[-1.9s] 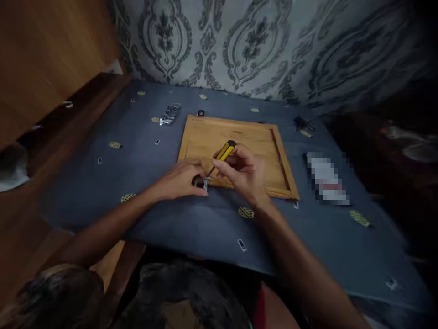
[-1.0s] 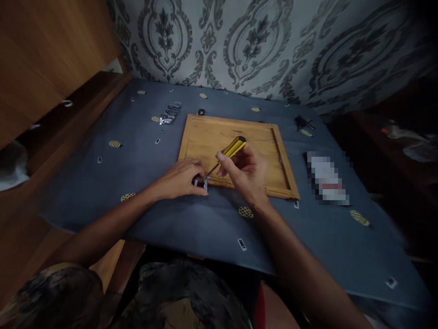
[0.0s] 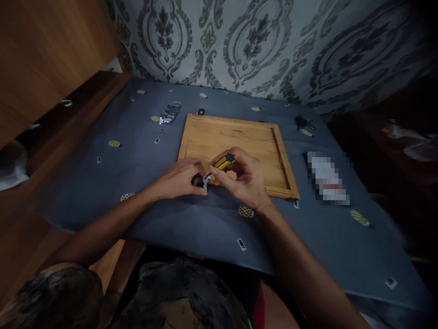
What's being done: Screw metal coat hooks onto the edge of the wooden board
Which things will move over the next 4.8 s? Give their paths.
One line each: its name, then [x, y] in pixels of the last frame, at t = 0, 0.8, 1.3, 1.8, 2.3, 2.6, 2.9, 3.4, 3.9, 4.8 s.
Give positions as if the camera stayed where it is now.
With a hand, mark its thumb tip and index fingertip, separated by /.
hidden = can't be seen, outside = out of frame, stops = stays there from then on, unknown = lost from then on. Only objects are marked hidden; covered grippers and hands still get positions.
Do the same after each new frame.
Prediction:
yellow and black screwdriver: [220, 165] [223, 157] [224, 154] [227, 154] [223, 155] [223, 157] [221, 159] [228, 155] [226, 155] [224, 155]
right hand: [203, 172]/[217, 170] [207, 163]/[223, 160] [211, 158]/[219, 156] [214, 155]/[224, 158] [211, 159]/[219, 156] [210, 162]/[217, 158] [204, 162]/[219, 162] [213, 153]/[229, 159] [211, 155]/[225, 158] [209, 158]/[225, 160]

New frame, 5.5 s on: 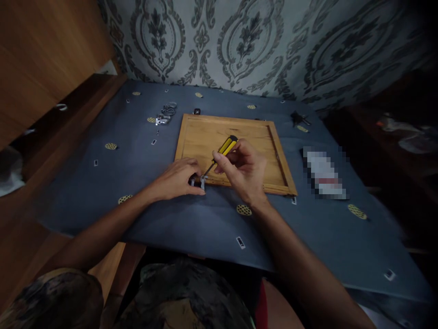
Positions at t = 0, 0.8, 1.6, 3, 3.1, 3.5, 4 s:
right hand: [208, 154]/[226, 159] [206, 157]/[221, 156] [207, 157]/[215, 154] [209, 158]/[221, 150] [214, 156]/[217, 146] [216, 157]/[222, 152] [217, 155]/[223, 153]

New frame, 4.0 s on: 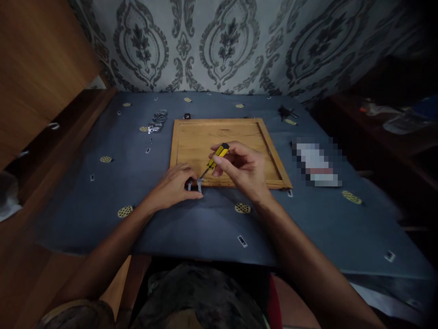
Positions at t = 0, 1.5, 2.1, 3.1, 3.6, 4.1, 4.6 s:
right hand: [207, 160]/[214, 156] [209, 159]/[223, 159] [207, 165]/[215, 156] [208, 159]/[225, 156] [205, 161]/[222, 156] [205, 164]/[220, 160] [206, 163]/[212, 155]

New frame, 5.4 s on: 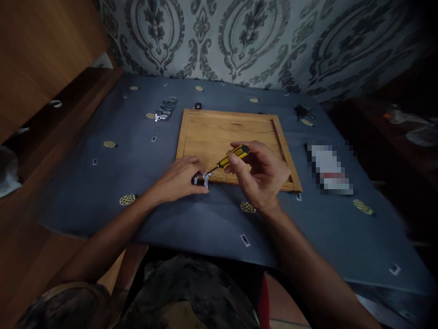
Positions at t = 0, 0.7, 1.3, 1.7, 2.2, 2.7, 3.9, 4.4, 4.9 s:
yellow and black screwdriver: [227, 160] [236, 156] [229, 157] [226, 158] [226, 158] [225, 157] [242, 150] [230, 155] [226, 157]
right hand: [226, 156]/[226, 147] [243, 149]/[239, 139] [231, 151]/[227, 142] [222, 155]/[229, 152] [220, 156]/[227, 150] [220, 157]/[223, 146] [244, 144]/[250, 141] [228, 148]/[234, 149] [221, 154]/[227, 151]

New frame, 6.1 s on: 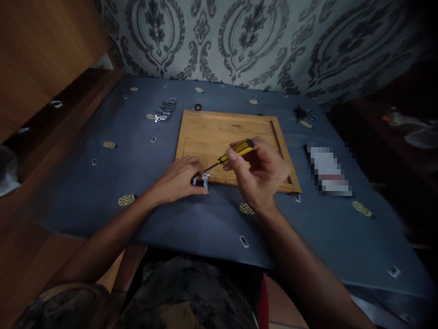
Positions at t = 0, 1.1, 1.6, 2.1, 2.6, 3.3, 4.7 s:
yellow and black screwdriver: [229, 156] [224, 157] [222, 157] [222, 157] [221, 157] [245, 146] [224, 155]
right hand: [227, 149]/[231, 156] [214, 157]/[221, 151] [213, 155]/[223, 160] [214, 154]/[222, 159] [211, 153]/[224, 161] [243, 140]/[248, 151] [218, 151]/[224, 156]

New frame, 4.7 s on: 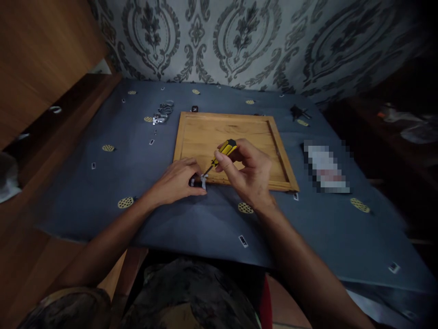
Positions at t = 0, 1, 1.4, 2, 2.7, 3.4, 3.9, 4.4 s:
yellow and black screwdriver: [220, 156] [240, 143] [232, 145] stops
left hand: [205, 191]/[200, 181] [204, 191]/[199, 181] [204, 191]/[199, 180] [204, 190]/[199, 180] [151, 131]/[156, 131] [151, 133]/[157, 135] [150, 134]/[151, 136] [154, 133]/[152, 136]
right hand: [214, 152]/[220, 157] [249, 128]/[250, 138] [247, 139]/[254, 131] [212, 182]/[200, 177] stops

